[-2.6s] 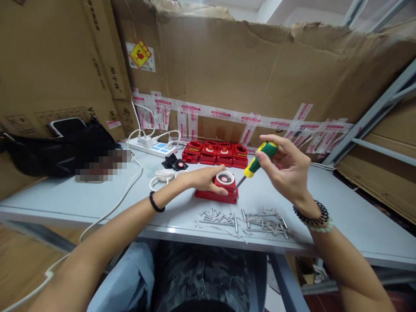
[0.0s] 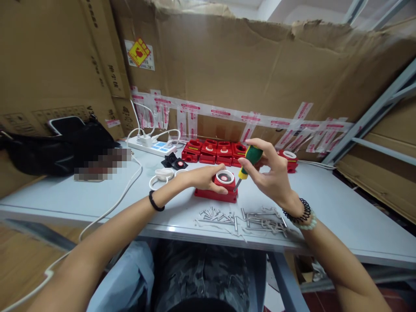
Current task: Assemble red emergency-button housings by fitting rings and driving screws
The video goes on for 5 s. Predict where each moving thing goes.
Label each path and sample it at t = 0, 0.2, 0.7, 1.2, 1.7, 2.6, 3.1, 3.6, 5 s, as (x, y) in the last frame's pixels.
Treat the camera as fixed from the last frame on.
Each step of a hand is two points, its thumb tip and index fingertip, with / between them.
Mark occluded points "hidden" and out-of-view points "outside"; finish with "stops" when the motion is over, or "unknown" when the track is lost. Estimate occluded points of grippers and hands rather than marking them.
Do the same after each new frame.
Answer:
right hand: (242, 162)/(245, 143) (246, 161)/(246, 138) (246, 160)/(244, 142) (243, 160)/(252, 156) (239, 153)/(246, 154) (243, 154)/(239, 139) (241, 162)/(238, 141) (245, 161)/(240, 140) (249, 152)/(247, 149)

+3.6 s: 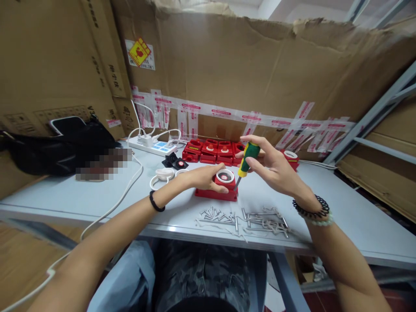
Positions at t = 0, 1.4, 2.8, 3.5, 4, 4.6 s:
green and yellow screwdriver: (246, 162) (249, 163) (254, 160) (237, 142) (238, 138) (249, 174)
red button housing with white ring: (218, 186) (218, 186) (218, 184) (216, 177) (216, 181) (216, 181)
left hand: (227, 193)/(226, 172) (228, 194)/(226, 174) (226, 190)/(228, 169) (211, 194)/(225, 165) (213, 191)/(221, 167) (215, 186)/(222, 159)
right hand: (246, 160)/(241, 140) (250, 152)/(248, 148) (254, 144)/(260, 150) (233, 129)/(236, 132) (235, 122)/(240, 127) (247, 152)/(251, 158)

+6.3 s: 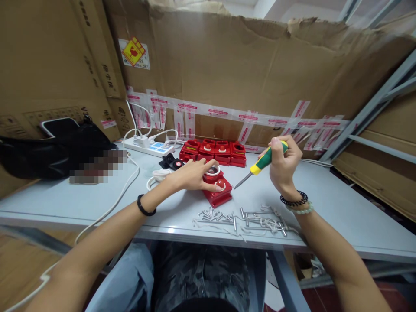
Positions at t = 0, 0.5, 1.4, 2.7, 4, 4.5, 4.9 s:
green and yellow screwdriver: (262, 162) (257, 161) (246, 161) (243, 159) (240, 157) stops
right hand: (273, 138)/(272, 146) (265, 139)/(264, 147) (240, 144)/(241, 148) (243, 142)/(244, 143) (237, 148)/(238, 136) (237, 151)/(234, 134) (234, 158)/(233, 135)

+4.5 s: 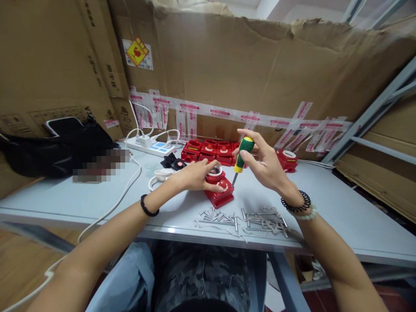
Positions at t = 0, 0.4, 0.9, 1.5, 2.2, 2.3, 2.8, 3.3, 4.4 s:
right hand: (239, 152)/(236, 134) (236, 158)/(235, 135) (234, 159)/(237, 138) (239, 154)/(239, 137) (238, 157)/(239, 138) (241, 158)/(238, 136) (238, 154)/(238, 140) (239, 152)/(251, 146) (240, 152)/(248, 146)

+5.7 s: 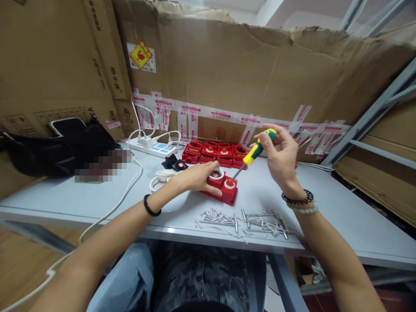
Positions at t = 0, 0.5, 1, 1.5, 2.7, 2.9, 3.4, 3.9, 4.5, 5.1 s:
green and yellow screwdriver: (256, 150) (237, 179) (240, 177) (261, 158) (257, 160) (257, 160) (256, 161) (246, 161) stops
right hand: (256, 138)/(259, 130) (235, 167)/(240, 159) (239, 164)/(243, 157) (265, 144)/(270, 139) (262, 145)/(264, 142) (260, 146)/(264, 143) (258, 148)/(263, 142) (244, 153)/(245, 138) (248, 151)/(245, 136) (243, 155)/(245, 136)

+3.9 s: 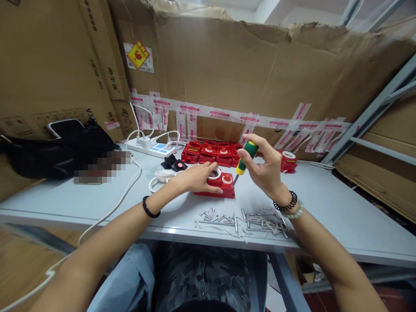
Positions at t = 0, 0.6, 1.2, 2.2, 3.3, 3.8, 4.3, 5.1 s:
right hand: (242, 152)/(244, 137) (247, 150)/(244, 134) (242, 154)/(243, 134) (242, 157)/(242, 137) (239, 160)/(244, 140) stops

